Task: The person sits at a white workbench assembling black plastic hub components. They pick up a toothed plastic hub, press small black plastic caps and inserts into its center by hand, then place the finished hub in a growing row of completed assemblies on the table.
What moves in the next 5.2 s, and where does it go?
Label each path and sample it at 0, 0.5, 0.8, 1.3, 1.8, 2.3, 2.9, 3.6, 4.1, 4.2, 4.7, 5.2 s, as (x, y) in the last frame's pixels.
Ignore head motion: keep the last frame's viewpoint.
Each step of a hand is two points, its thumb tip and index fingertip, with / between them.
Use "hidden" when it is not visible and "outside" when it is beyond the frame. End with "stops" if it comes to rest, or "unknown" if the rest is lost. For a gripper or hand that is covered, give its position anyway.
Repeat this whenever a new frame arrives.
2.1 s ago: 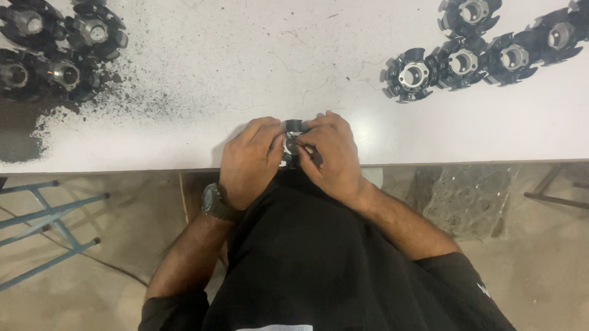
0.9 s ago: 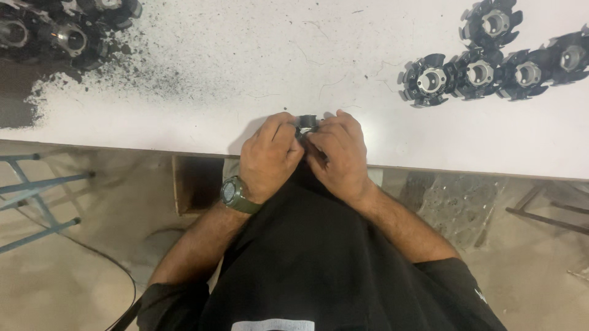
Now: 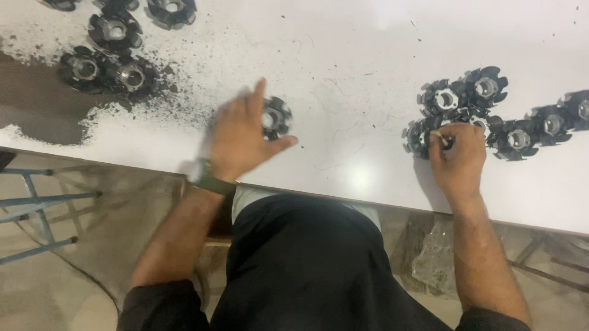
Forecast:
black toothed hub with metal center: (427, 139) (441, 131) stops
black toothed hub with metal center: (271, 119) (321, 163) (320, 165) (319, 175) (316, 174) (316, 174) (316, 173) (317, 172) (315, 172) (314, 172) (315, 174) (317, 176)
small blade tool with pale handle: (444, 140) (384, 170) (340, 170) (343, 178) (340, 175) (336, 186) (333, 183) (333, 180) (342, 176) (339, 176) (338, 175) (334, 185)
left hand: (287, 147)/(260, 83) (331, 195)/(338, 164) (316, 172)/(317, 157) (318, 178)/(314, 172) (318, 174)/(318, 167) (314, 177)/(314, 168) (318, 175)/(317, 169) (314, 172)/(314, 166) (311, 174)/(303, 165) (313, 171)/(307, 160) (306, 164)/(309, 157) (308, 166)/(312, 158)
right hand: (433, 135)/(443, 134) (380, 170)/(390, 163) (337, 171)/(345, 162) (337, 177)/(342, 168) (334, 174)/(339, 167) (330, 185)/(335, 177) (328, 181)/(332, 174) (330, 179)/(331, 173) (338, 174)/(343, 167) (334, 174)/(338, 168) (332, 174)/(336, 166) (327, 184)/(331, 176)

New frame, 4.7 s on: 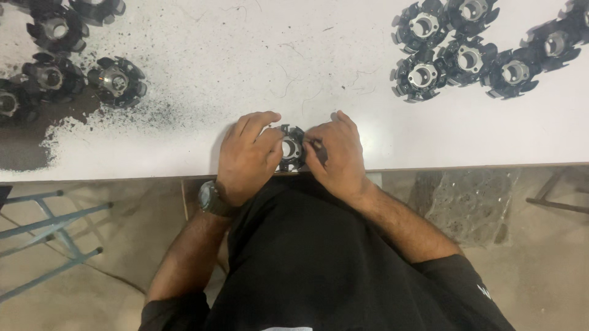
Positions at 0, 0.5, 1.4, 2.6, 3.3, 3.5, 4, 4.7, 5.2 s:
black toothed hub with metal center: (289, 149) (292, 151) (296, 149) (365, 24) stops
black toothed hub with metal center: (117, 83) (117, 83) (117, 83) (272, 145) (287, 153) (287, 153) (291, 149) stops
small blade tool with pale handle: (314, 145) (311, 157) (311, 154) (350, 126) (313, 137) (314, 138) (312, 155) stops
left hand: (278, 141)/(279, 132) (281, 142)/(283, 133) (282, 148)/(279, 142) (272, 166)/(273, 104) (269, 166)/(264, 163) (267, 179)/(258, 171) (290, 152)/(285, 140) (289, 156)/(286, 148) (290, 151)/(285, 147)
right hand: (309, 145)/(309, 137) (305, 157)/(306, 148) (305, 153)/(305, 147) (351, 130)/(357, 121) (307, 138)/(313, 131) (308, 138)/(315, 132) (307, 156)/(311, 147) stops

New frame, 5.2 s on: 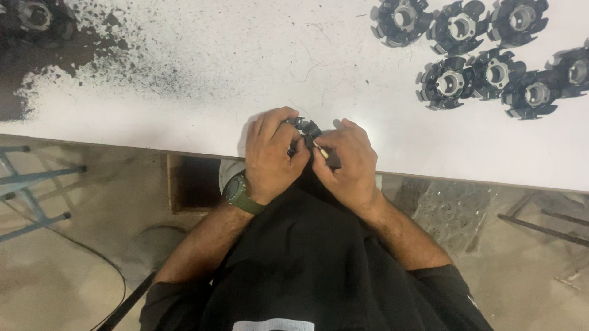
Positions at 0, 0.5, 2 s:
left hand: (300, 142)/(296, 137) (299, 140)/(295, 134) (289, 136)/(291, 126)

